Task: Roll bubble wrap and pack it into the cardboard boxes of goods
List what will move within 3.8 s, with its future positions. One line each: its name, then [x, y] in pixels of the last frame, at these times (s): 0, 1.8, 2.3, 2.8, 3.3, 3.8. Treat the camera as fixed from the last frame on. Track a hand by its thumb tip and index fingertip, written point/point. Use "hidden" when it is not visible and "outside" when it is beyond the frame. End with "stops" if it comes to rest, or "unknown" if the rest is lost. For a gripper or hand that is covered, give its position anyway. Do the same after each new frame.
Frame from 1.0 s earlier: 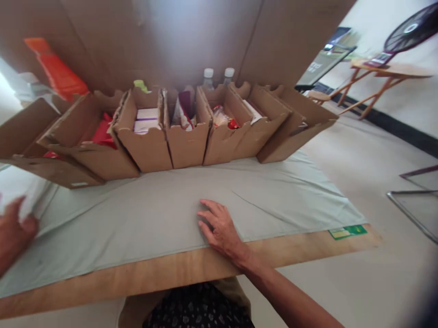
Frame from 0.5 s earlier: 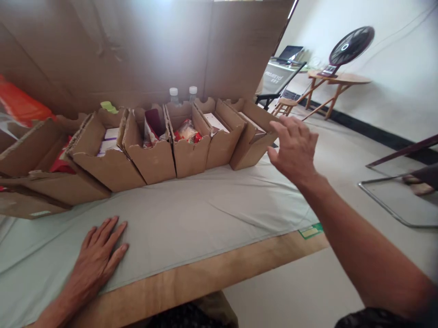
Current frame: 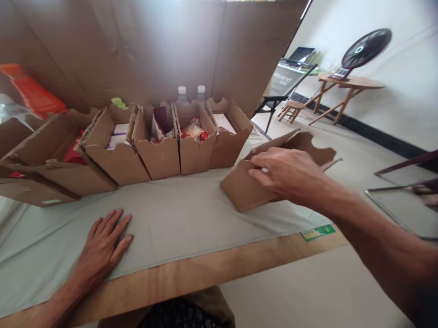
cardboard box with white carton: [274, 173] [183, 180] stops
bubble wrap sheet: hidden hidden hidden outside outside [107, 245]

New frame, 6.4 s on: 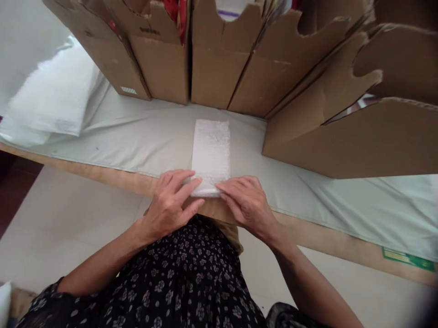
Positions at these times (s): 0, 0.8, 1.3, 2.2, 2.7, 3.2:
cardboard box with white carton: [349, 117] [349, 117] [349, 117] outside outside outside
bubble wrap sheet: [211, 159] [208, 167] [203, 178] hidden [389, 96] [357, 96]
left hand: [200, 195]/[202, 181] [197, 175]/[201, 167] [198, 187]/[202, 174] [374, 119]/[414, 107] [357, 119]/[349, 130] [354, 120]/[346, 131]
right hand: [221, 191]/[213, 186] [222, 185]/[217, 173] [216, 184]/[211, 176] unknown

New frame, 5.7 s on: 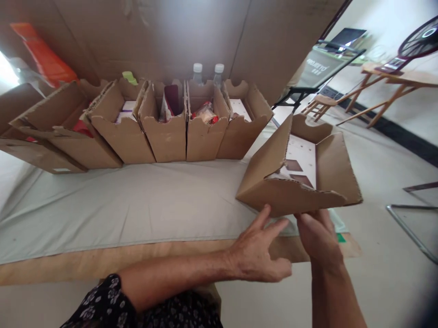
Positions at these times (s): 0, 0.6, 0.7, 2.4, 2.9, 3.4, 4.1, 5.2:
cardboard box with white carton: [298, 173] [289, 131] [284, 127] [271, 121] stops
cardboard box with white carton: [243, 118] [243, 118] [243, 118] [243, 118] [253, 205] [189, 203] [177, 156] [182, 154]
left hand: [292, 270]/[291, 216] [194, 211]/[202, 205] [198, 212]/[206, 206] [189, 257]/[184, 221] [211, 258]/[202, 216] [154, 239]/[156, 218] [127, 181]/[116, 166] [157, 186]/[149, 170]
right hand: [288, 205]/[289, 189] [279, 163]/[279, 156] [275, 156]/[276, 150] unknown

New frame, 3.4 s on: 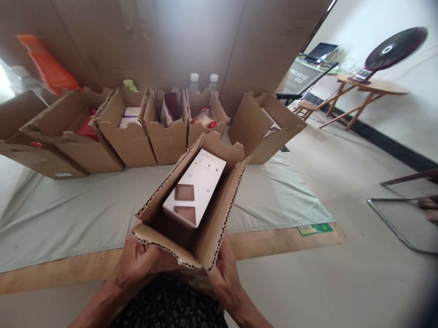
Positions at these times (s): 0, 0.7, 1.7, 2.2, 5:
cardboard box with white carton: [193, 202] [182, 158] [186, 156] [199, 187] [170, 164]
left hand: [162, 237]/[162, 218] [135, 182]/[123, 169] [162, 187]/[154, 172] [160, 220]/[155, 204] [32, 242]/[63, 226]
right hand: [202, 250]/[206, 219] [205, 200]/[198, 192] [208, 185]/[212, 167] [218, 216]/[222, 216] [121, 231]/[101, 206]

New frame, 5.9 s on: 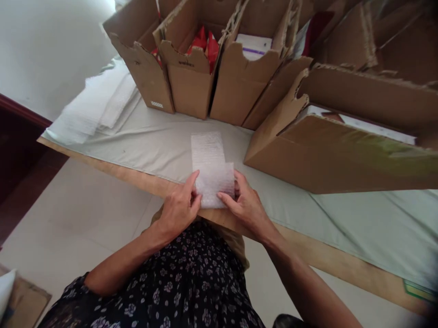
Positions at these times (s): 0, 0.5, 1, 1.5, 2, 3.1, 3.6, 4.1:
cardboard box with white carton: [339, 135] [339, 135] [339, 135] [339, 135] [339, 135] [416, 145] [405, 136] [394, 143]
bubble wrap sheet: [212, 171] [210, 172] [213, 176] [211, 175] [208, 177] [338, 102] [305, 120] hidden
left hand: [197, 194]/[199, 173] [207, 207]/[207, 190] [201, 192]/[202, 184] [202, 179]/[204, 172] [199, 172]/[198, 162] [299, 137]/[312, 132] [300, 139]/[311, 132] [301, 172]/[283, 118]
right hand: [221, 192]/[226, 170] [227, 205]/[218, 202] [222, 205]/[218, 199] [219, 197]/[214, 188] [219, 187]/[213, 179] [369, 88]/[341, 101] [309, 115]/[295, 122] [398, 191]/[425, 172]

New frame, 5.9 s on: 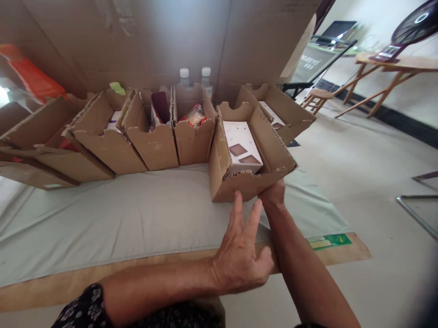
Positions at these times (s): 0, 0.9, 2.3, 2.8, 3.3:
cardboard box with white carton: [248, 155] [236, 121] hidden hidden hidden
cardboard box with snack packets: [194, 126] [194, 126] [173, 160] stops
left hand: [265, 253]/[258, 198] [149, 247]/[155, 233] [103, 204]/[98, 184] outside [2, 235]/[19, 229]
right hand: [272, 159]/[255, 157] [201, 148]/[198, 122] [186, 204]/[193, 184] unknown

